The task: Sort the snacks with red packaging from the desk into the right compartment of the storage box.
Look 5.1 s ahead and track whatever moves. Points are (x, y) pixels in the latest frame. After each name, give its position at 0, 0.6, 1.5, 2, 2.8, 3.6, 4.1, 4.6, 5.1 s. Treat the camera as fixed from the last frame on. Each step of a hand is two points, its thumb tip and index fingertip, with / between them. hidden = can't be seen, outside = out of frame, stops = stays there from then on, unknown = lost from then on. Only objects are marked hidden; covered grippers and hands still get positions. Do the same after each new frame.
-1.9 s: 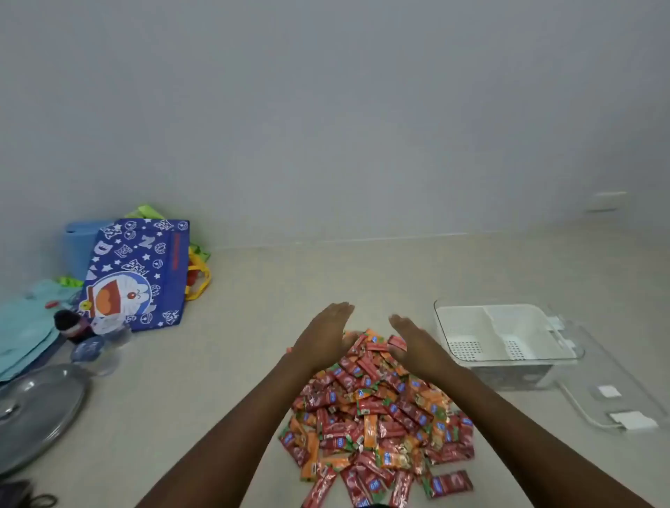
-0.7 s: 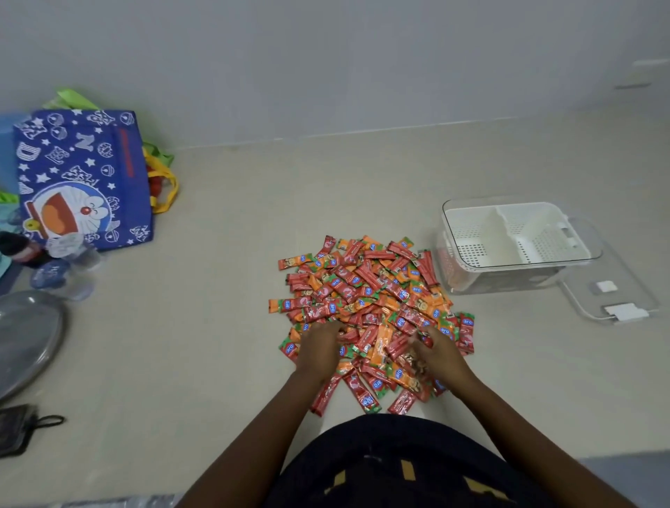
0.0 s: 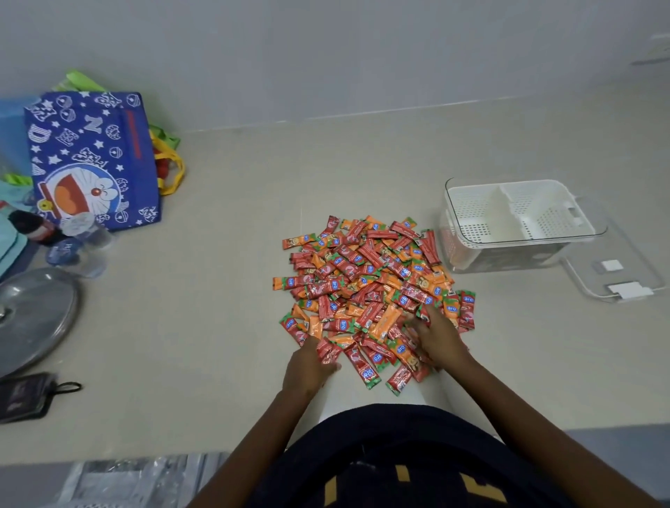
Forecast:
bunch of red snack packets: (327, 352) (338, 356) (361, 351) (362, 345) (376, 363) (403, 340) (427, 287) (492, 208) (496, 199)
bunch of red snack packets: (421, 316) (380, 346) (408, 387) (428, 363) (454, 355) (490, 326) (504, 310) (585, 188) (522, 225)
left hand: (340, 362)/(327, 346) (350, 356)/(346, 346) (362, 360)/(369, 350) (361, 346)/(366, 332) (376, 359)/(373, 354) (392, 332)/(400, 329) (441, 274)/(432, 270) (496, 202)/(504, 204) (496, 191)/(501, 197)
right hand: (407, 313)/(409, 308) (382, 358)/(375, 333) (404, 393)/(395, 371) (409, 361)/(416, 363) (444, 368)/(442, 349) (468, 312)/(478, 320) (483, 301)/(478, 297) (571, 184)/(566, 185) (513, 217)/(517, 222)

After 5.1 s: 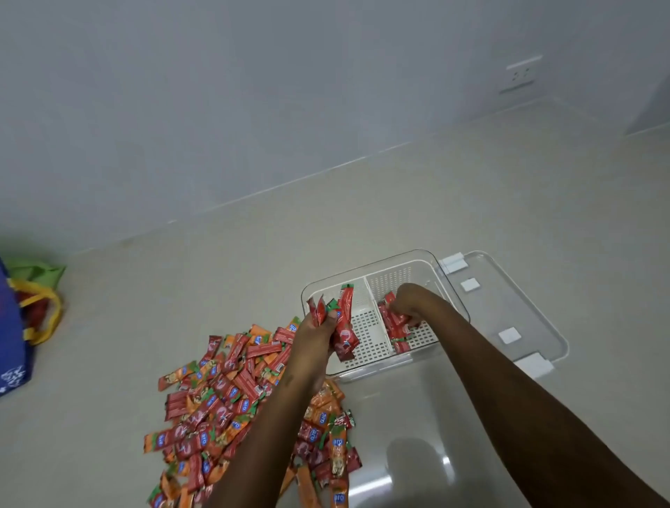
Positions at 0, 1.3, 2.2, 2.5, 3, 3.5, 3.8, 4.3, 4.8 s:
bunch of red snack packets: hidden hidden hidden (297, 467) (293, 468) (255, 458) (211, 451) (232, 441) (166, 469)
bunch of red snack packets: hidden hidden (344, 479) (353, 467) (354, 459) (321, 459) (312, 458) (293, 446) (234, 453)
left hand: (333, 311)/(344, 313) (346, 346)/(357, 339) (293, 444)/(307, 435) (295, 449)/(299, 440) (284, 477)/(299, 446) (254, 464)/(256, 447) (216, 444)/(220, 432) (236, 447)/(232, 434) (176, 460)/(181, 455)
right hand: (387, 309)/(395, 311) (415, 318)/(412, 316) (346, 488)/(346, 485) (353, 473)/(357, 463) (342, 446)/(340, 450) (322, 472)/(312, 445) (309, 467)/(309, 461) (274, 448)/(281, 456) (236, 466)/(237, 453)

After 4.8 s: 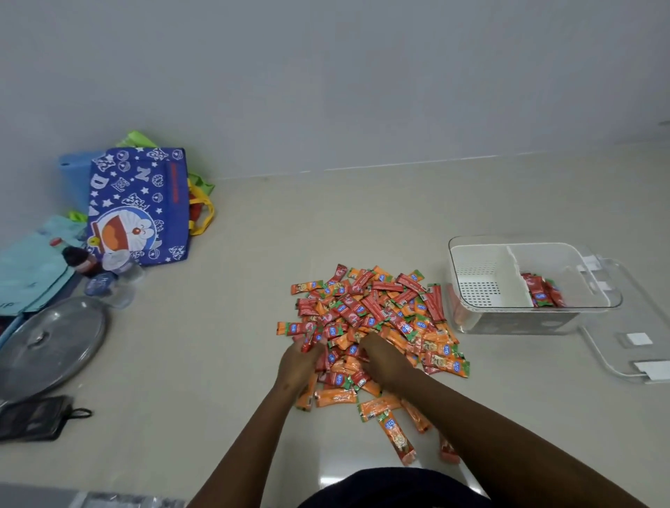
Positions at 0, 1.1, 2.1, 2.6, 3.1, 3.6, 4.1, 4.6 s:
bunch of red snack packets: (312, 341) (300, 339) (282, 346) (282, 372) (316, 352) (441, 286) (481, 276) (549, 260)
bunch of red snack packets: (361, 351) (384, 355) (333, 330) (324, 328) (383, 354) (559, 287) (538, 290) hidden
left hand: (326, 335)/(320, 338) (319, 335)/(310, 332) (294, 352)/(296, 349) (294, 373)/(283, 380) (334, 346)/(331, 344) (462, 290)/(456, 292) (499, 279)/(494, 281) (562, 266)/(551, 267)
right hand: (363, 361)/(362, 353) (373, 361)/(376, 355) (326, 334)/(331, 319) (317, 332)/(322, 321) (370, 338)/(367, 337) (544, 267)/(543, 271) (532, 292)/(535, 294) (625, 244)/(626, 243)

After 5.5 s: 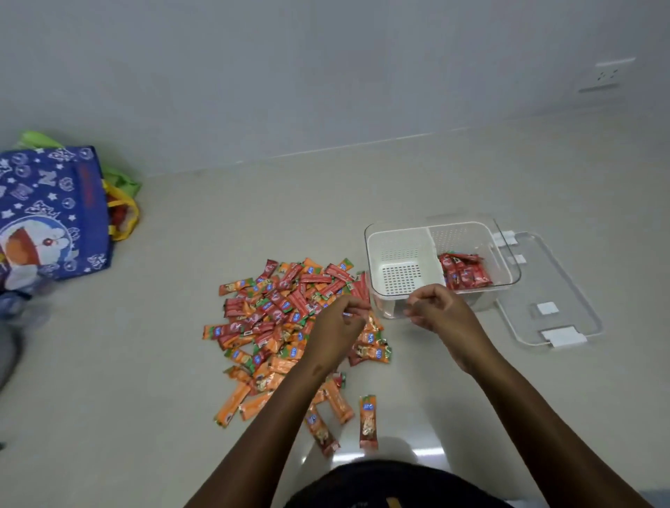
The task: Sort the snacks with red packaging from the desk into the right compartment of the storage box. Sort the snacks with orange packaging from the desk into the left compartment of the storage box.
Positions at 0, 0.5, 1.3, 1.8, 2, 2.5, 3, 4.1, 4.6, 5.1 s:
bunch of orange snack packets: hidden (311, 431) (263, 400) (263, 403) (249, 390) (235, 404) (228, 372) (257, 377) (268, 369) (276, 381)
bunch of orange snack packets: hidden (364, 421) (328, 395) (307, 387) (298, 408) (288, 388) (291, 389) (294, 359) (334, 359) (326, 359)
red snack packet: hidden hidden hidden hidden hidden hidden hidden (315, 386) (339, 414) (339, 414)
left hand: (362, 315)/(368, 307) (307, 415)/(321, 405) (266, 392)/(260, 395) (267, 416)/(260, 395) (253, 396)/(249, 394) (243, 408)/(237, 404) (233, 377)/(224, 364) (259, 390)/(251, 365) (262, 380)/(262, 364) (256, 387)/(265, 375)
right hand: (411, 302)/(410, 300) (353, 424)/(373, 406) (323, 409)/(335, 401) (298, 404)/(300, 398) (298, 423)/(298, 391) (276, 402)/(289, 374) (285, 402)/(287, 383) (281, 362)/(287, 357) (325, 364)/(325, 363) (316, 366)/(323, 362)

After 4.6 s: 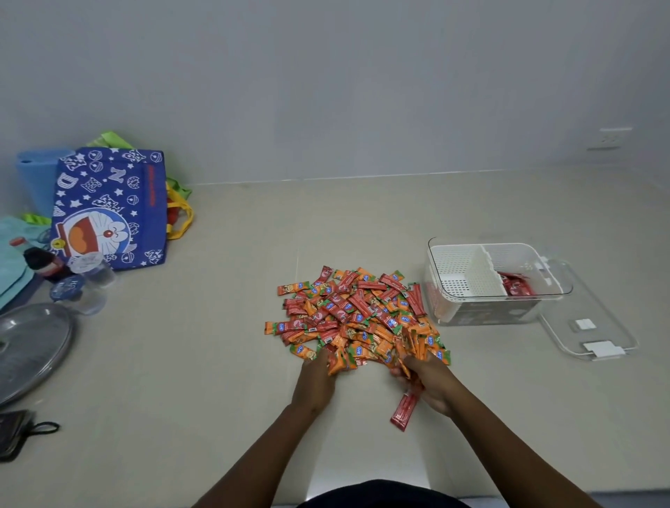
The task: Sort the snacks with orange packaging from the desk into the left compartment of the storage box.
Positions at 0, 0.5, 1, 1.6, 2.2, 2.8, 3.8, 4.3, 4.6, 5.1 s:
bunch of orange snack packets: (340, 359) (344, 373) (333, 371) (359, 335) (432, 268) (439, 253) hidden hidden hidden hidden
bunch of orange snack packets: (409, 351) (399, 351) (383, 360) (429, 320) (469, 267) (460, 285) stops
bunch of orange snack packets: hidden hidden hidden hidden hidden hidden hidden (397, 356) (406, 354) (380, 359)
bunch of orange snack packets: hidden hidden hidden hidden hidden hidden hidden (442, 377) (443, 369) (429, 337)
left hand: (336, 369)/(334, 355) (327, 377)/(331, 367) (335, 374)/(333, 375) (371, 337)/(365, 329) (450, 270)/(440, 270) (452, 256)/(453, 260) (436, 294)/(441, 290) (392, 356)/(402, 360) (414, 364)/(399, 341) (376, 364)/(378, 368)
right hand: (402, 354)/(398, 355) (389, 358)/(395, 355) (395, 364)/(381, 345) (418, 321)/(414, 314) (472, 279)/(470, 282) (468, 259)/(464, 263) (472, 304)/(472, 301) (441, 383)/(451, 381) (448, 373)/(458, 376) (436, 356)/(431, 336)

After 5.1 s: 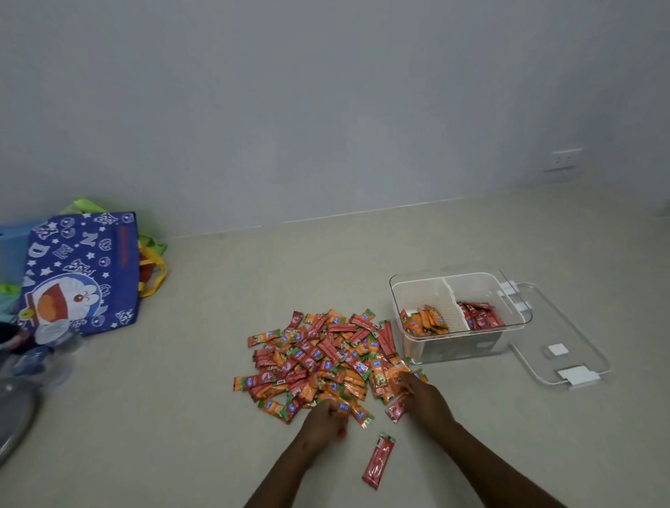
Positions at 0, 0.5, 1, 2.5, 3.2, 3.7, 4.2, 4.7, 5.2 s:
bunch of orange snack packets: (345, 410) (349, 402) (337, 374) (324, 374) (329, 366) (344, 342) (368, 304) (434, 306) hidden
bunch of orange snack packets: (398, 379) (401, 379) (399, 381) (398, 368) (381, 379) (419, 303) (421, 316) hidden hidden
red snack packet: (398, 407) (398, 407) (391, 406) (406, 438) stops
left hand: (341, 416)/(343, 420) (354, 405)/(354, 399) (339, 374)/(335, 362) (329, 383)/(315, 363) (337, 361)/(340, 365) (356, 337)/(347, 333) (376, 306)/(376, 306) (430, 309)/(430, 310) (396, 335)/(403, 332)
right hand: (405, 400)/(400, 377) (406, 381)/(406, 386) (394, 397)/(393, 381) (394, 377)/(394, 374) (374, 391)/(372, 392) (411, 298)/(410, 306) (431, 287)/(429, 284) (470, 296)/(467, 292) (440, 330)/(438, 328)

